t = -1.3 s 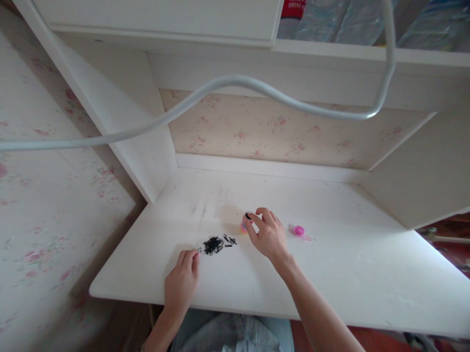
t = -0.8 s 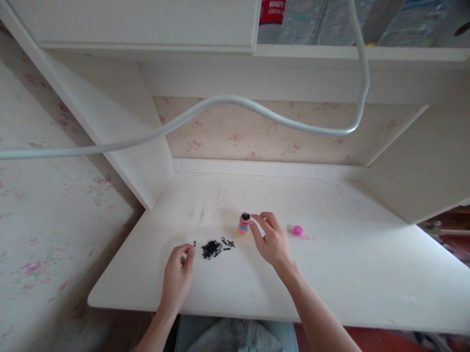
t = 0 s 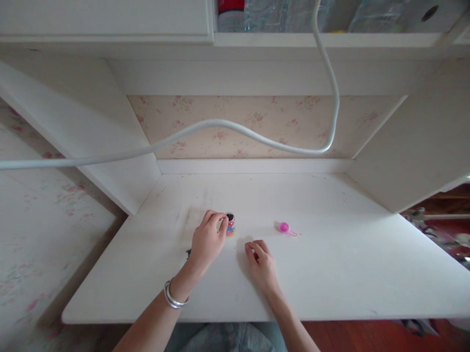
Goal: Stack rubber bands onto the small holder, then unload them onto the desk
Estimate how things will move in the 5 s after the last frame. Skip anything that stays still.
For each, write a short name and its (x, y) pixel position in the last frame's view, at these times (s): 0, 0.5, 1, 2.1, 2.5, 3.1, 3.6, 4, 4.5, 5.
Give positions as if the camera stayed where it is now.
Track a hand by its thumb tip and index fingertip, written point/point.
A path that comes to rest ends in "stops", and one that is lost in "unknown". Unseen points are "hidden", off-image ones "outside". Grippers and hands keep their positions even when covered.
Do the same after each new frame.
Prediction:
left hand: (226, 219)/(227, 218) (209, 231)/(211, 230) (189, 271)/(187, 264) (189, 265)/(188, 264) (189, 264)/(189, 264) (189, 265)/(189, 264) (188, 265)/(188, 264) (187, 265)/(188, 264) (183, 264)/(185, 261) (186, 253)/(187, 251)
right hand: (249, 247)/(244, 248) (248, 248)/(243, 250) (216, 256)/(213, 252) (230, 218)/(229, 218) (229, 220)/(226, 217) (228, 226)/(226, 219) (225, 226)/(225, 221) (225, 224)/(226, 219) (237, 243)/(235, 238) (239, 264)/(234, 260)

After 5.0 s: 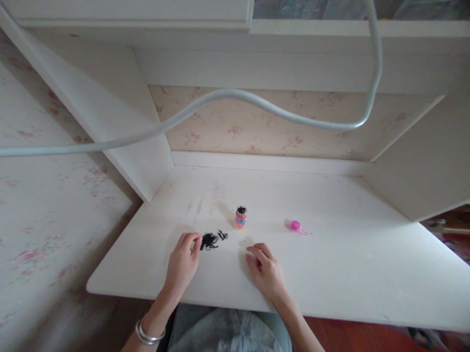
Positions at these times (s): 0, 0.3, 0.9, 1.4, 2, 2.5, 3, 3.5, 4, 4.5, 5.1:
small black rubber band: hidden hidden hidden hidden hidden hidden hidden hidden hidden (225, 235) (234, 235)
left hand: (200, 240)/(201, 239) (207, 233)/(207, 233) (203, 239)/(210, 233) (207, 237)/(208, 235) (236, 211)/(236, 212) (235, 212)/(235, 213) (208, 246)/(209, 245) (209, 250)/(209, 246) (207, 251)/(209, 247) (205, 250)/(207, 248) (204, 248)/(205, 242)
right hand: (251, 255)/(246, 252) (252, 254)/(246, 251) (253, 253)/(247, 251) (253, 254)/(247, 251) (253, 253)/(247, 251) (252, 253)/(246, 252) (231, 246)/(228, 240) (224, 238)/(222, 238) (224, 236)/(221, 233) (229, 236)/(225, 236) (238, 237)/(234, 234)

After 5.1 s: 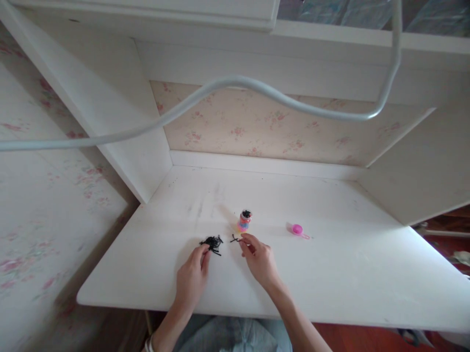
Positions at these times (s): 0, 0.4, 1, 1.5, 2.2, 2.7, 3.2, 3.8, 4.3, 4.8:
small black rubber band: (239, 240) (252, 214) (247, 213) hidden hidden hidden hidden hidden hidden hidden
left hand: (208, 254)/(208, 247) (209, 254)/(211, 250) (209, 254)/(210, 249) (216, 249)/(216, 244) (249, 212)/(250, 209) (249, 215)/(250, 211) (250, 219)/(251, 213) (253, 220)/(251, 215) (229, 234)/(230, 229) (217, 257)/(216, 251)
right hand: (243, 242)/(239, 239) (259, 219)/(253, 219) (252, 215)/(248, 216) (266, 247)/(260, 249) (270, 252)/(264, 253) (271, 252)/(264, 253) (271, 252)/(264, 254) (270, 253)/(263, 253) (243, 248)/(240, 244) (238, 243)/(234, 245)

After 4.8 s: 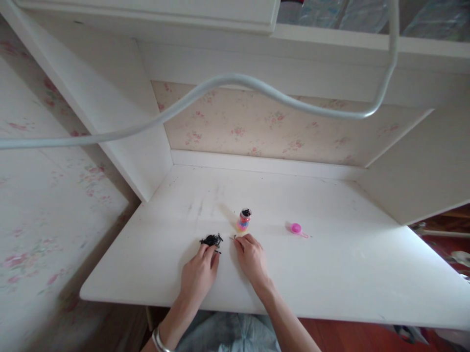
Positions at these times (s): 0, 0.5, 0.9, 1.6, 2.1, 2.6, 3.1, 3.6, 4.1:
small black rubber band: (235, 237) (234, 239) (239, 239) (247, 212) hidden hidden hidden hidden hidden
left hand: (216, 255)/(216, 249) (213, 252)/(215, 252) (211, 251)/(212, 250) (208, 249)/(212, 244) (209, 249)/(212, 243) (219, 242)/(220, 238) (248, 211)/(246, 208) (246, 210)/(242, 204) (247, 210)/(243, 202)
right hand: (238, 241)/(234, 243) (239, 241)/(235, 243) (243, 239)/(238, 240) (252, 212)/(248, 212) (256, 214)/(252, 213) (261, 245)/(255, 245) stops

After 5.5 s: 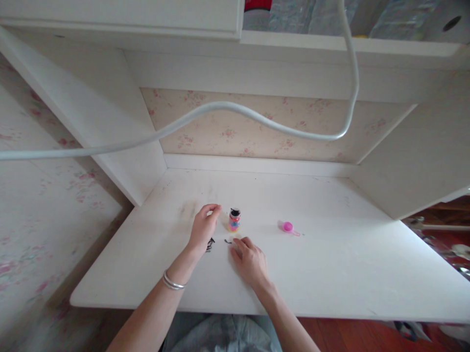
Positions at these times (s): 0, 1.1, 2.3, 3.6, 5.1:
small black rubber band: (228, 242) (235, 211) hidden hidden hidden
left hand: (221, 207)/(221, 209) (198, 255)/(201, 254) (199, 256)/(202, 251) (209, 246)/(213, 243) (188, 255)/(187, 247)
right hand: (235, 249)/(231, 241) (237, 213)/(235, 215) (233, 220)/(231, 210) (251, 224)/(248, 220) (224, 253)/(220, 246)

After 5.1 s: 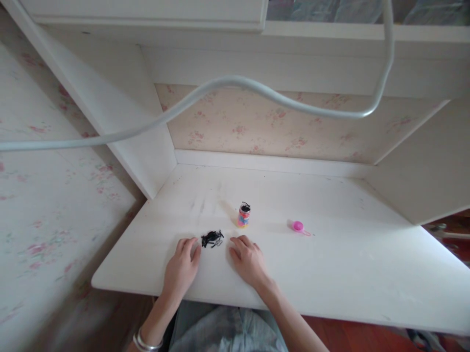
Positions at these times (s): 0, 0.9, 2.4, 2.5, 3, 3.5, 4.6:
right hand: (234, 248)/(230, 241) (222, 241)/(220, 243) (248, 210)/(244, 201) (244, 214)/(242, 201) (245, 213)/(242, 206) (247, 209)/(241, 208) (243, 208)/(247, 205)

